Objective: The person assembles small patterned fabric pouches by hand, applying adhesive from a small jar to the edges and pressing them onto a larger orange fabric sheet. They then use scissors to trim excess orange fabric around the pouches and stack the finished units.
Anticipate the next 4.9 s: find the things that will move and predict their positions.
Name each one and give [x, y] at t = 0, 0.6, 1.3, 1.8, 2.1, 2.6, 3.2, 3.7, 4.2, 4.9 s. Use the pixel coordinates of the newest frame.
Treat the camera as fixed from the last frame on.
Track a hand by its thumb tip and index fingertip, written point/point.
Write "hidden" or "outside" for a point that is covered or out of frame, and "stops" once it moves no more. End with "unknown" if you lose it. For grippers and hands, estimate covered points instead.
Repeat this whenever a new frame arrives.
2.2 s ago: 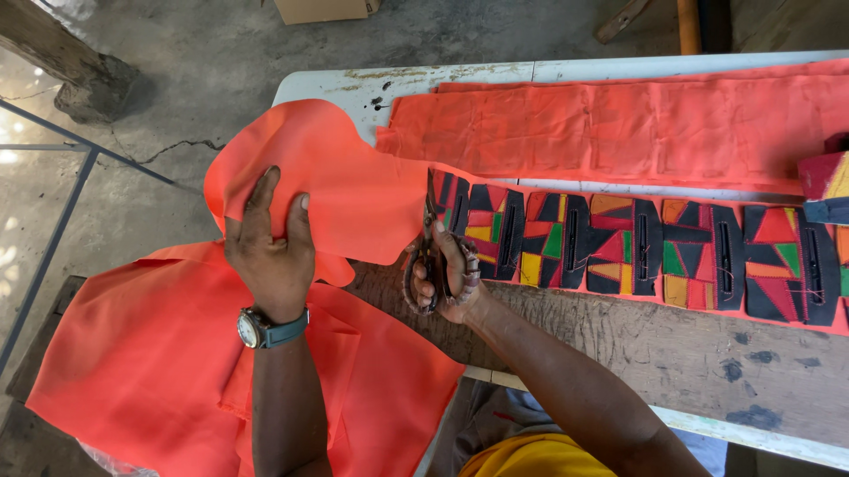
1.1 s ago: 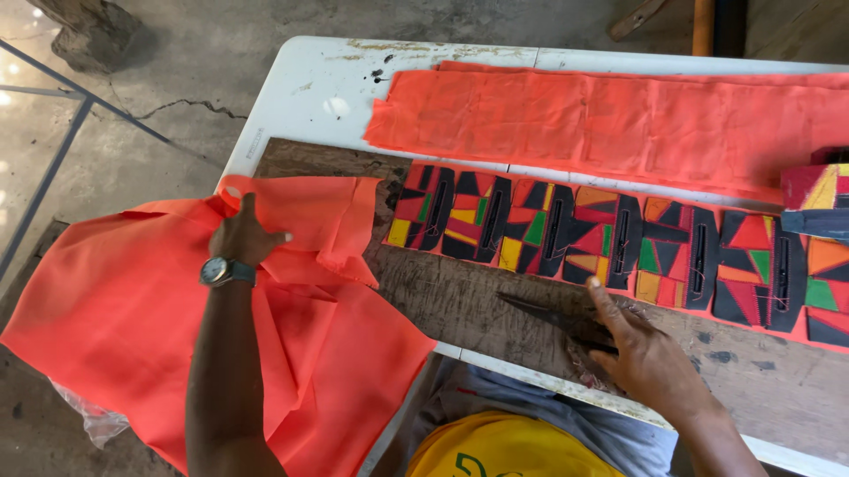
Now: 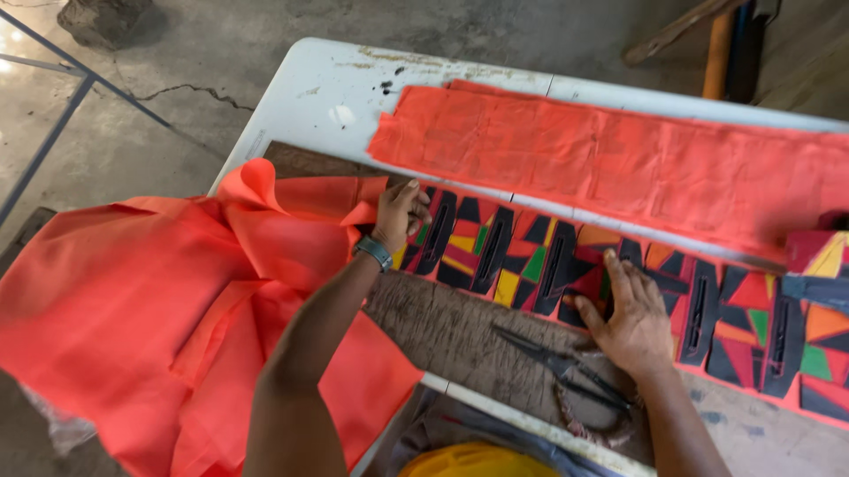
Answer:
orange strip with glued patterned pouches: [624, 281] [641, 283] [622, 314] [571, 276] [586, 278] [587, 269] [603, 290] [602, 289] [598, 291] [662, 321]
stack of patterned pouches: [819, 265] [819, 265] [819, 265] outside outside outside outside stops
left hand: [410, 184]/[417, 196] [456, 149]/[462, 160] [413, 214]/[419, 210] [400, 213]/[369, 191] [405, 212]/[377, 189] [406, 211]/[381, 191] [411, 199]/[394, 186] [409, 197]/[397, 185] [407, 198]/[396, 183] [406, 225]/[438, 171]
right hand: [581, 300]/[615, 252] [576, 301]/[610, 252] [598, 320]/[636, 277] [796, 332]/outside [750, 273]/[745, 216] outside outside outside outside outside

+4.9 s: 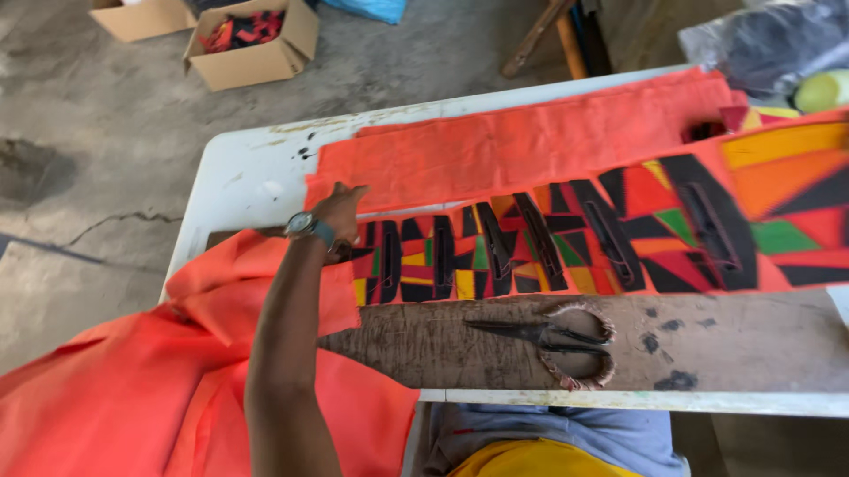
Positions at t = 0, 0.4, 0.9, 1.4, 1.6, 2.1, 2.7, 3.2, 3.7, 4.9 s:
orange strip with glued patterned pouches: [577, 238] [539, 256] [613, 254] [661, 280] [674, 158] [501, 164] [496, 127] [489, 122] stops
plain orange fabric strip: [252, 278] [252, 278] [252, 278] [252, 278] [252, 278] [252, 278] [252, 278] [252, 278] [254, 271] [412, 198]
left hand: [351, 241]/[365, 186] [348, 231]/[368, 204] [456, 271]/[476, 215] [453, 258]/[467, 227] [384, 180]/[382, 160] [332, 207]/[327, 174] [380, 198]/[368, 167] [298, 215]/[293, 210] [308, 283]/[282, 266] [424, 265]/[373, 217]
right hand: [693, 151]/[730, 63] [601, 157]/[611, 91] [588, 163]/[591, 113] [719, 102]/[744, 52] [810, 79]/[840, 32] [697, 182]/[692, 138] [611, 175]/[618, 120] [565, 298]/[567, 238] [539, 344]/[544, 288] [531, 189]/[578, 118]

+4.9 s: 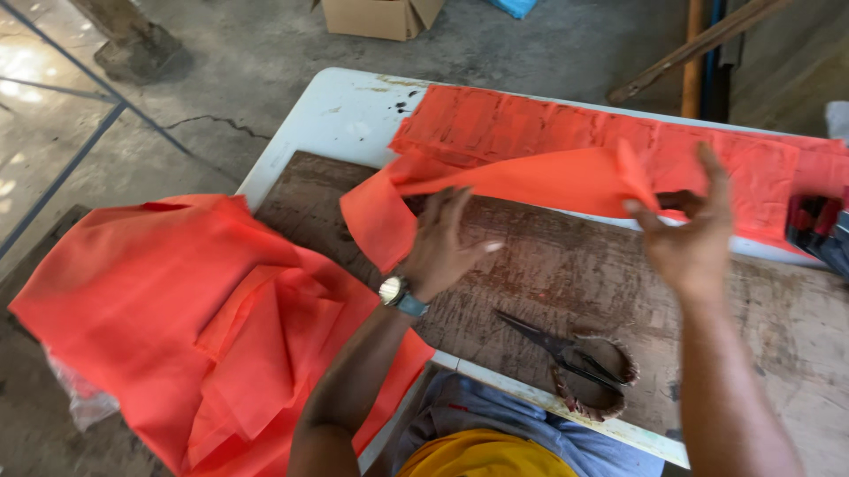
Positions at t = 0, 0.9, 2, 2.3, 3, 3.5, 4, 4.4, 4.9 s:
plain orange fabric strip: [511, 179] [772, 195] [584, 267] [579, 264] [548, 257] [550, 255] [571, 267] [580, 270] [564, 271]
left hand: [496, 246]/[464, 187] [477, 260]/[483, 208] [358, 200]/[361, 192] [430, 217]/[421, 208] [391, 190]/[381, 166] [385, 182]/[369, 160] [378, 188]/[355, 171] [385, 183]/[364, 167] [357, 180]/[333, 150]
right hand: [629, 205]/[704, 148] outside outside [831, 322]/outside [833, 284]/outside outside [841, 280]/outside [835, 301]/outside [845, 294]/outside

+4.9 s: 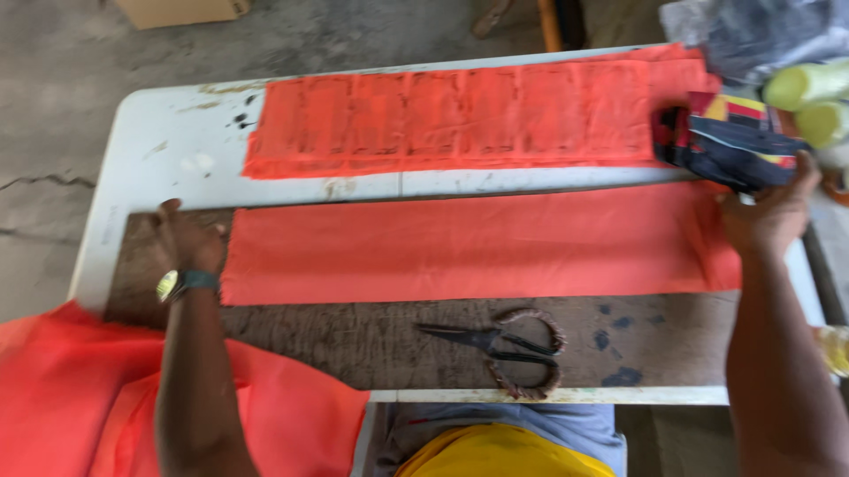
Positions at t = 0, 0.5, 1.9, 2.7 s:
plain orange fabric strip: [478, 246] [458, 232] [475, 227] [459, 225]
left hand: [219, 224]/[172, 200] [465, 237]/[447, 205] [240, 223]/[240, 229] [234, 222]/[211, 217]
right hand: [722, 194]/[798, 155] [715, 180]/[763, 143] [722, 165]/[761, 133] [719, 172]/[728, 131]

